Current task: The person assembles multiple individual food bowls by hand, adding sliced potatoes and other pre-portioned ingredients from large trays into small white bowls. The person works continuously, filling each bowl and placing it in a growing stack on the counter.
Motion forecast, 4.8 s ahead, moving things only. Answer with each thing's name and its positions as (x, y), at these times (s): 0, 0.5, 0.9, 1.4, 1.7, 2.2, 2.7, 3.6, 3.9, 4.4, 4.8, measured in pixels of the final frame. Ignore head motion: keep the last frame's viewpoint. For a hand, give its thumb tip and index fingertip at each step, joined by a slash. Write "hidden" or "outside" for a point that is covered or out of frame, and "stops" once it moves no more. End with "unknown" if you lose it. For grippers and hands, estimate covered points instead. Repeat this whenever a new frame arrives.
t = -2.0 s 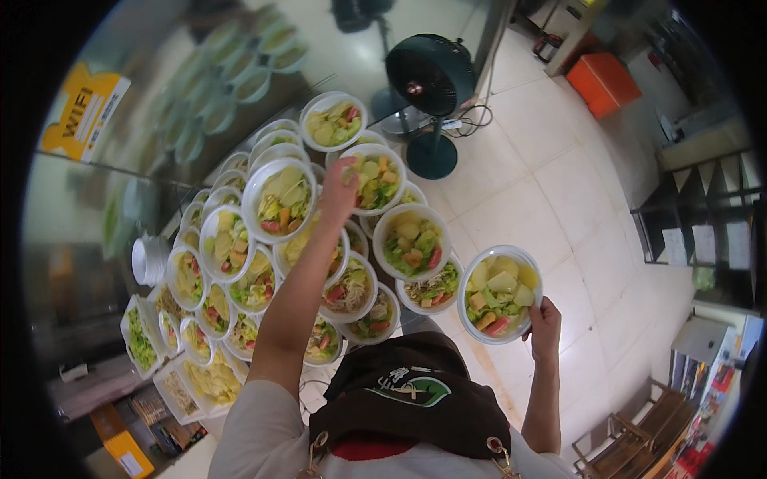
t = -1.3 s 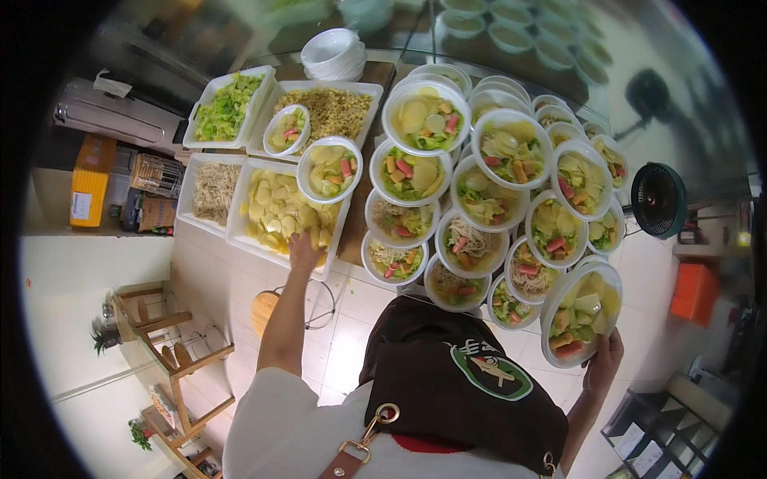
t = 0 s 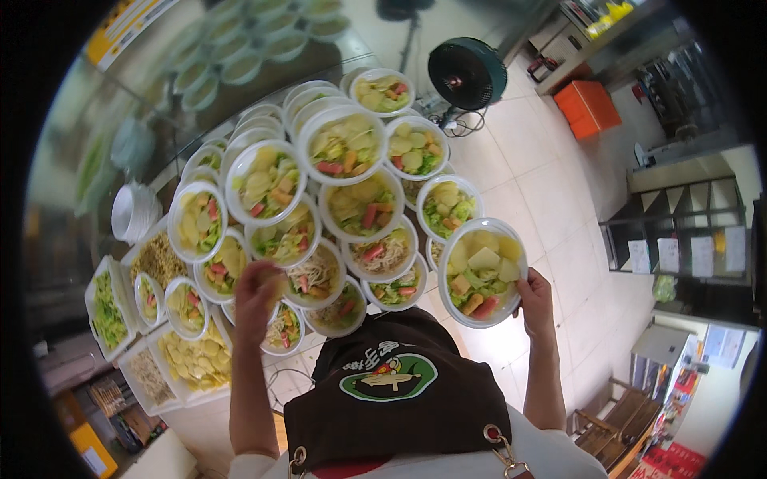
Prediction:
white bowl of potato, lettuce and sausage: (483, 273) (546, 265) (544, 247) (543, 245) (543, 246) (525, 236) (420, 250) (535, 238) (537, 245) (450, 174) (433, 171)
small bunch of potato slices: (277, 286) (441, 202) (442, 198) (442, 198) (442, 198) (442, 198) (442, 198) (442, 198) (442, 198) hidden hidden
left hand: (275, 282)/(273, 267) (432, 198)/(439, 188) (427, 205)/(431, 193) (422, 202)/(422, 195) (415, 166)/(416, 156) (401, 254)/(407, 243) (220, 369)/(211, 369) (220, 351)/(212, 347) (209, 360)/(205, 358) (198, 371)/(193, 368) (205, 386)/(200, 382)
right hand: (519, 275)/(510, 279) (559, 284)/(553, 288) (557, 267)/(551, 271) (556, 265)/(550, 268) (556, 264)/(549, 269) (543, 249)/(537, 255) (479, 232)/(469, 233) (549, 262)/(544, 263) (547, 268)/(543, 269) (472, 196)/(470, 198) (459, 186)/(458, 193)

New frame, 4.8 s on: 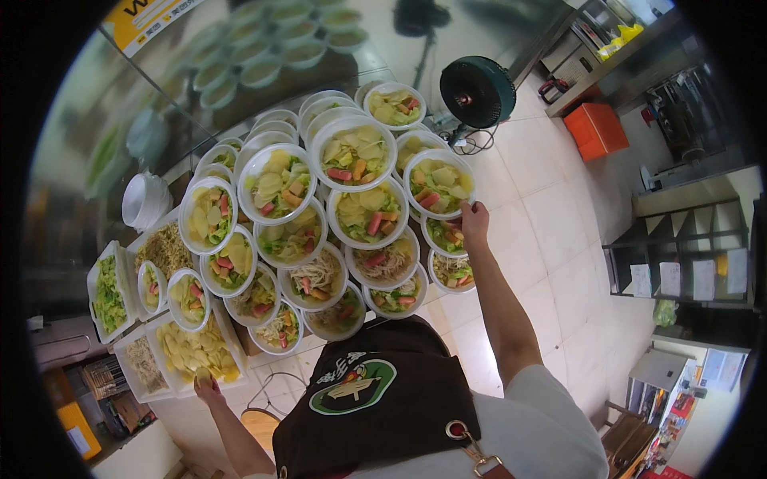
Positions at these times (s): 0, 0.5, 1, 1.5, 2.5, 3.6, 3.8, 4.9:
white bowl of potato, lettuce and sausage: (188, 299) (188, 299) (188, 299) (191, 298) (436, 109) (412, 118) stops
white bowl of potato, lettuce and sausage: (151, 287) (151, 287) (151, 287) (151, 287) (151, 287) (151, 287) (151, 287) (232, 180)
small bunch of potato slices: (204, 375) (206, 366) (208, 367) (206, 354) (208, 378) (224, 384) (212, 375) (202, 354)
left hand: (200, 376)/(195, 372) (204, 367)/(200, 363) (206, 369)/(199, 364) (212, 354)/(203, 345) (207, 382)/(198, 374) (225, 390)/(215, 384) (212, 380)/(205, 374) (202, 353)/(197, 347)
right hand: (463, 200)/(462, 207) (492, 223)/(487, 223) (266, 331)/(266, 330) (212, 307)/(211, 299) (458, 126)/(453, 125) (458, 105)/(460, 108) (311, 171)/(304, 166) (297, 202)/(292, 201)

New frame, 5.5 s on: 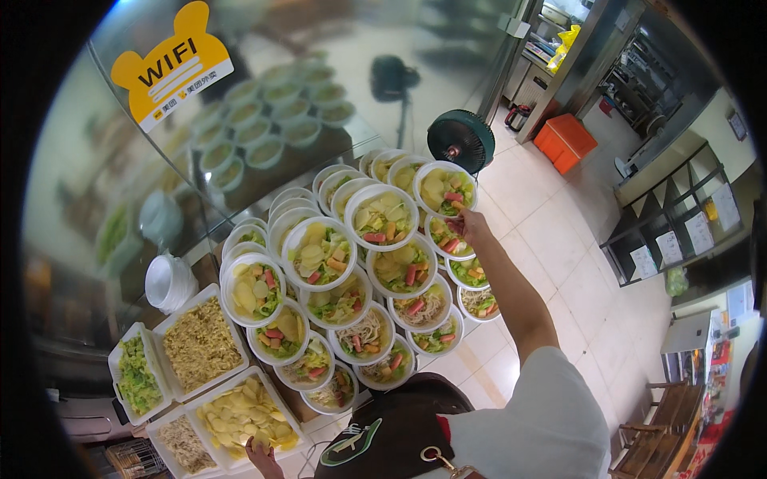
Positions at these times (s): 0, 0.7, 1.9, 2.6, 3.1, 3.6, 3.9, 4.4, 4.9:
small bunch of potato slices: (260, 443) (251, 442) (238, 418) (323, 378) (287, 404) (344, 400) (346, 400) (321, 396) (315, 401)
single potato slice: hidden hidden hidden hidden hidden (355, 395) (356, 393) (344, 372) (319, 232)
left hand: (257, 443)/(249, 436) (249, 443)/(241, 436) (244, 419)/(233, 412) (323, 375)/(321, 371) (282, 400)/(282, 395) (347, 403)/(345, 393) (351, 405)/(347, 399) (322, 397)/(322, 393) (315, 402)/(313, 399)
right hand: (457, 207)/(455, 213) (453, 206)/(451, 213) (472, 270)/(464, 270) (335, 373)/(332, 364) (321, 326)/(318, 321) (358, 397)/(358, 396) (358, 399)/(358, 397) (348, 369)/(346, 367) (323, 255)/(319, 236)

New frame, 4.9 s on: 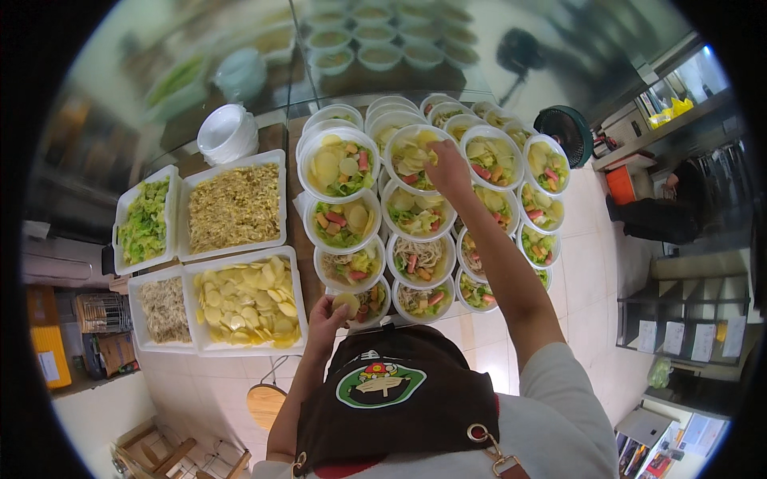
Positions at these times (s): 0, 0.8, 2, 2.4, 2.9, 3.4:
small bunch of potato slices: (345, 305) (335, 310) (330, 312) (330, 311) (329, 313) (297, 289)
left hand: (345, 307)/(343, 303) (334, 312)/(332, 309) (330, 314)/(328, 312) (330, 314)/(329, 311) (329, 314)/(328, 310) (291, 290)/(290, 290)
right hand: (424, 165)/(428, 146) (430, 142)/(434, 138) (422, 158)/(424, 140) (423, 142)/(426, 139) (428, 141)/(421, 133) (481, 289)/(479, 284)

